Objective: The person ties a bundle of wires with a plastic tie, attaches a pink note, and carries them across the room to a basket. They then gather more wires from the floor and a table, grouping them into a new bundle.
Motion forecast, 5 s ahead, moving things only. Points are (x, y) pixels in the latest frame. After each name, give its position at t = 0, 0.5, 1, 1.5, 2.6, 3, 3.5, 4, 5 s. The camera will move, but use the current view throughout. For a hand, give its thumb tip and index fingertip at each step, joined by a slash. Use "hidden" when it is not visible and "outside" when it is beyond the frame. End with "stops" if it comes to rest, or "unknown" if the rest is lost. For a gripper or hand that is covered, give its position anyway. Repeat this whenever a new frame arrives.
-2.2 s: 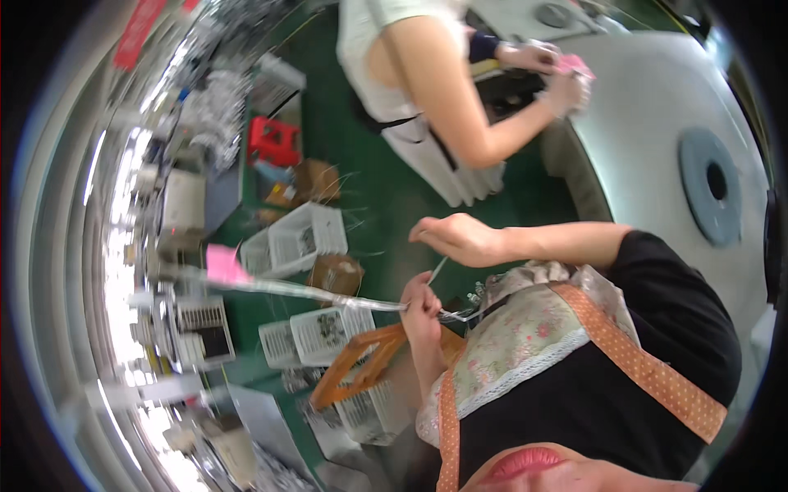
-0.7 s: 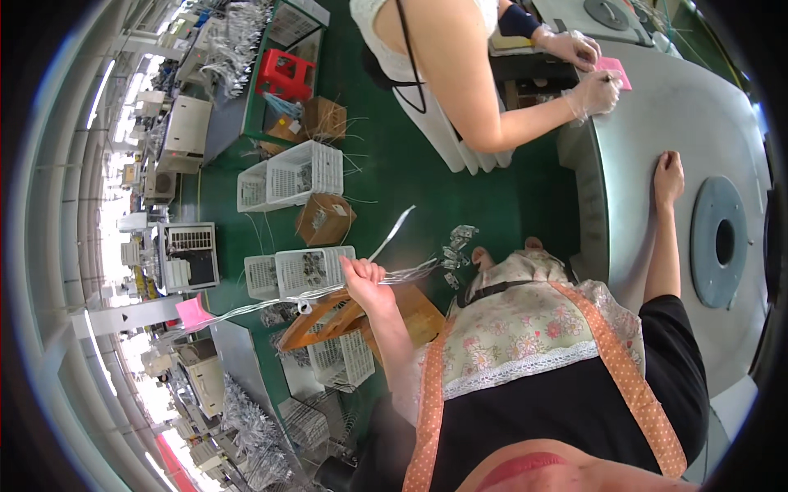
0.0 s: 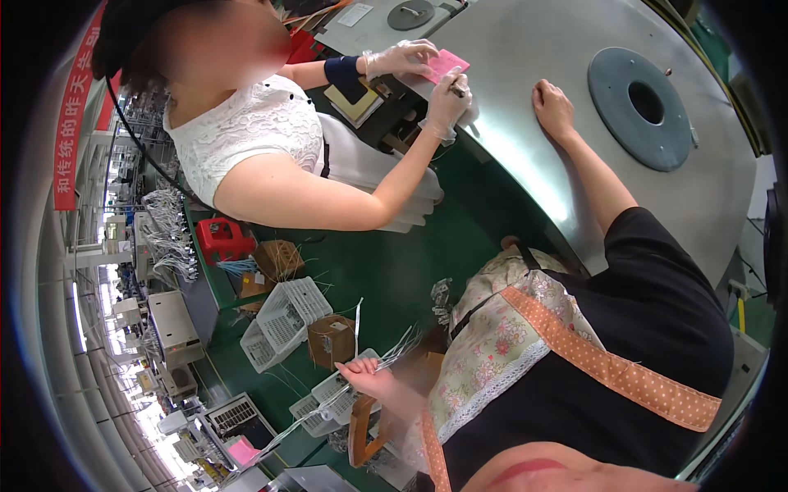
wire bundle with pink tag: (335, 396) (337, 390) (342, 382) (346, 384) (349, 378) (347, 378) (351, 380) (354, 379) (358, 383)
loose pink note: (446, 66) (446, 66) (446, 66) (446, 66) (446, 66) (446, 66) (446, 66) (446, 66) (471, 62)
white tie strip: (358, 323) (358, 315) (364, 307) (368, 309) (373, 304) (373, 303) (374, 306) stops
left hand: (333, 366)/(356, 376) (335, 357)/(358, 368) (340, 349)/(364, 360) (345, 349)/(368, 359) (350, 343)/(373, 353) (350, 341)/(373, 352) (352, 344)/(375, 353) (355, 343)/(378, 353) (356, 349)/(379, 357)
right hand: (537, 90)/(541, 90) (536, 89)/(539, 90) (534, 90)/(536, 90) (534, 90)/(536, 90) (534, 92)/(536, 92) (534, 93)/(537, 93) (533, 93)/(536, 93) (535, 94)/(537, 94) (477, 59)/(483, 58)

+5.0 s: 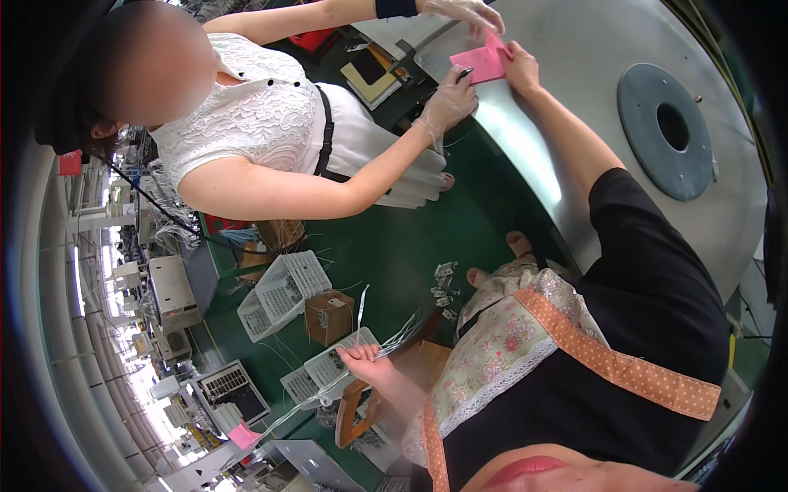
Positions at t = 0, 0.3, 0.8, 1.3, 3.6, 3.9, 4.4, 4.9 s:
wire bundle with pink tag: (332, 385) (331, 386) (334, 386) (335, 384) outside outside outside outside
loose pink note: (490, 52) (493, 41) (491, 29) (493, 33) (293, 362) (296, 371) (302, 404) (301, 419)
white tie strip: (361, 311) (361, 311) (363, 307) (365, 304) hidden outside outside outside
left hand: (334, 350)/(356, 362) (333, 352)/(356, 364) (336, 348)/(360, 360) (337, 344)/(361, 357) outside outside outside outside
right hand: (498, 48)/(505, 48) (496, 38)/(502, 40) (490, 33)/(497, 32) (491, 24)/(497, 21) (297, 346)/(297, 344) (299, 357)/(299, 355) (303, 391)/(305, 389) (304, 406)/(306, 404)

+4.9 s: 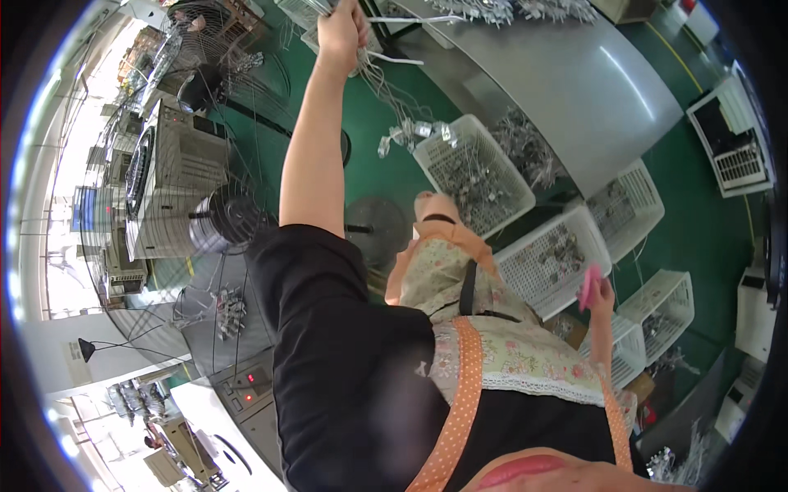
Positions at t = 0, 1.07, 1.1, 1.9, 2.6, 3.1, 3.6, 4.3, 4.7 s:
wire bundle with pink tag: (342, 25) outside outside outside (224, 2) outside outside outside outside
loose pink note: (590, 287) (560, 134) (560, 133) (408, 10) outside outside outside outside outside
white tie strip: (412, 20) outside outside outside outside outside outside stops
left hand: (346, 1)/(347, 25) outside outside outside outside/(234, 1) outside outside outside outside
right hand: (594, 281)/(591, 279) (566, 125)/(571, 119) (566, 125)/(571, 120) (413, 5)/(418, 8) outside outside outside outside outside

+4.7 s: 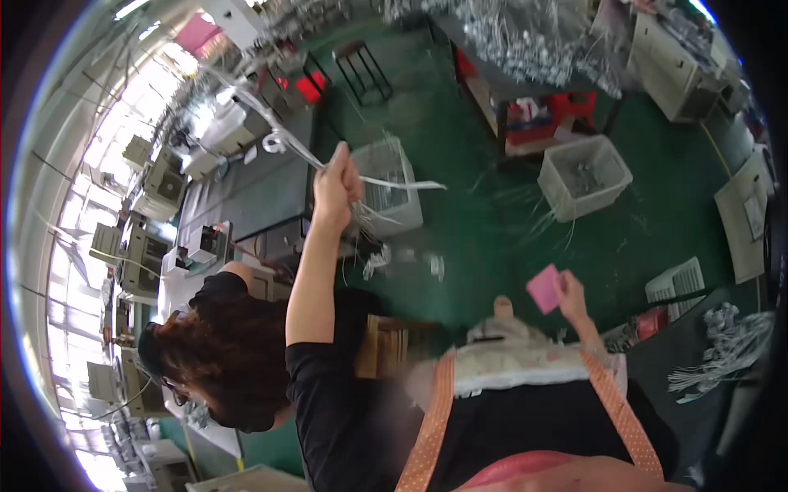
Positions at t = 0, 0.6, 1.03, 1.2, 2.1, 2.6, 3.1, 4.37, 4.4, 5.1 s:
wire bundle with pink tag: (308, 156) (248, 146) (238, 124) (240, 123) (250, 104) (260, 95) (295, 62) (234, 119) (232, 126) (251, 188)
loose pink note: (545, 288) (497, 151) (458, 92) (443, 77) (386, 40) (356, 29) (302, 23) (275, 44) (277, 47) (270, 75)
white tie strip: (404, 184) (329, 100) (306, 66) (304, 66) (299, 45) (303, 34) (321, 24) (248, 60) (245, 66) (235, 156)
left hand: (338, 145)/(338, 181) (283, 91)/(289, 109) (270, 64)/(277, 74) (269, 63)/(277, 71) (273, 47)/(280, 49) (276, 40)/(283, 43) (303, 31)/(301, 33) (228, 58)/(231, 63) (225, 63)/(227, 70) (234, 136)/(227, 155)
right hand: (557, 280)/(562, 284) (503, 142)/(508, 145) (462, 84)/(467, 87) (444, 70)/(449, 72) (388, 36)/(389, 36) (357, 26)/(358, 27) (297, 24)/(296, 24) (272, 44)/(271, 47) (273, 46)/(272, 49) (268, 75)/(267, 76)

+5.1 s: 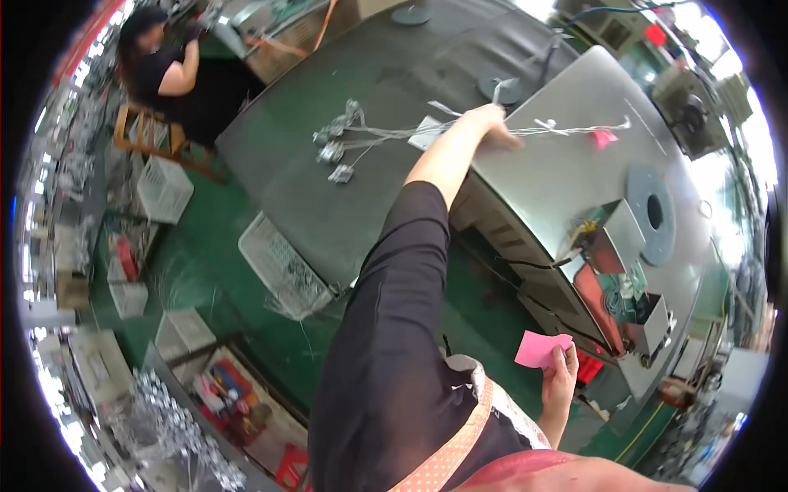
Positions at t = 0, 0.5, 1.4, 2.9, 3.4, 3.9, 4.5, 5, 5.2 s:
wire bundle with pink tag: (468, 130) (455, 95) stops
loose pink note: (542, 351) (508, 319) (391, 190) stops
white tie strip: (446, 109) (365, 154) (353, 216) stops
untagged bunch of wires with connectors: (299, 289) (299, 289) (299, 289) (270, 295) (292, 287) (323, 307) (295, 314) (314, 310) (308, 308)
left hand: (523, 146)/(500, 108) (389, 175)/(390, 168) (301, 336)/(295, 331) (253, 283)/(257, 284) (269, 301)/(267, 302) (312, 317)/(335, 318) (297, 314)/(306, 314) (321, 316)/(325, 316) (315, 311)/(320, 311)
right hand: (559, 347)/(559, 343) (515, 305)/(514, 306) (406, 178)/(418, 160) (330, 338)/(332, 333) (300, 307)/(307, 298) (342, 334)/(339, 325) (320, 329)/(325, 324) (332, 303)/(333, 308) (343, 292)/(343, 297)

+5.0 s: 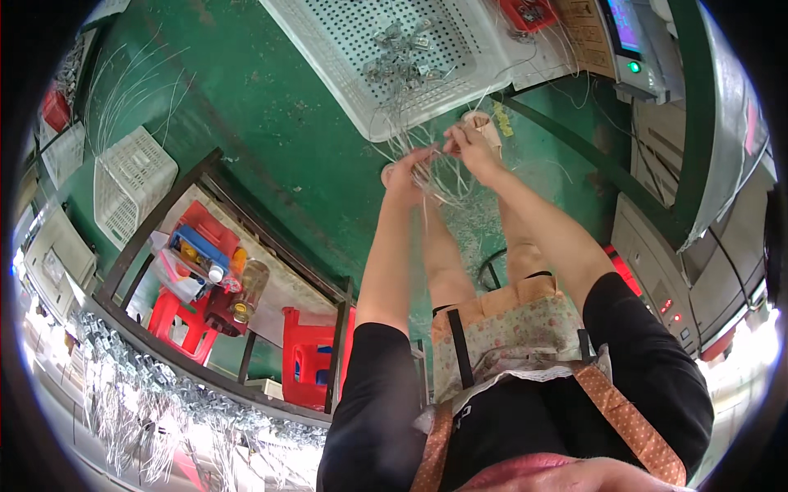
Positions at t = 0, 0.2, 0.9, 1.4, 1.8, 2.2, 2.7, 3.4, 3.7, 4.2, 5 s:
untagged bunch of wires with connectors: (404, 133) (396, 131) (249, 154) (250, 361) (283, 314) (308, 289) (351, 371) (407, 412) (421, 372) (417, 315) (441, 457)
single white wire with connector: hidden hidden hidden outside outside outside (148, 310) (358, 406) hidden hidden hidden
single white wire with connector: hidden hidden hidden outside outside outside outside outside outside outside (412, 454)
left hand: (418, 150)/(423, 150) (411, 138)/(420, 140) (282, 245)/(279, 268) (322, 418)/(328, 428) (315, 366)/(326, 383) (344, 362)/(350, 378) (391, 383)/(377, 376) (404, 406)/(398, 399) (452, 404)/(451, 402) (462, 393)/(458, 391) (436, 449)/(405, 446)
right hand: (448, 129)/(442, 137) (485, 119)/(477, 127) (513, 106)/(505, 113) (494, 96)/(502, 91) outside outside (183, 352)/(187, 337) (415, 395)/(422, 377) (341, 272)/(343, 264) outside (431, 414)/(417, 417)

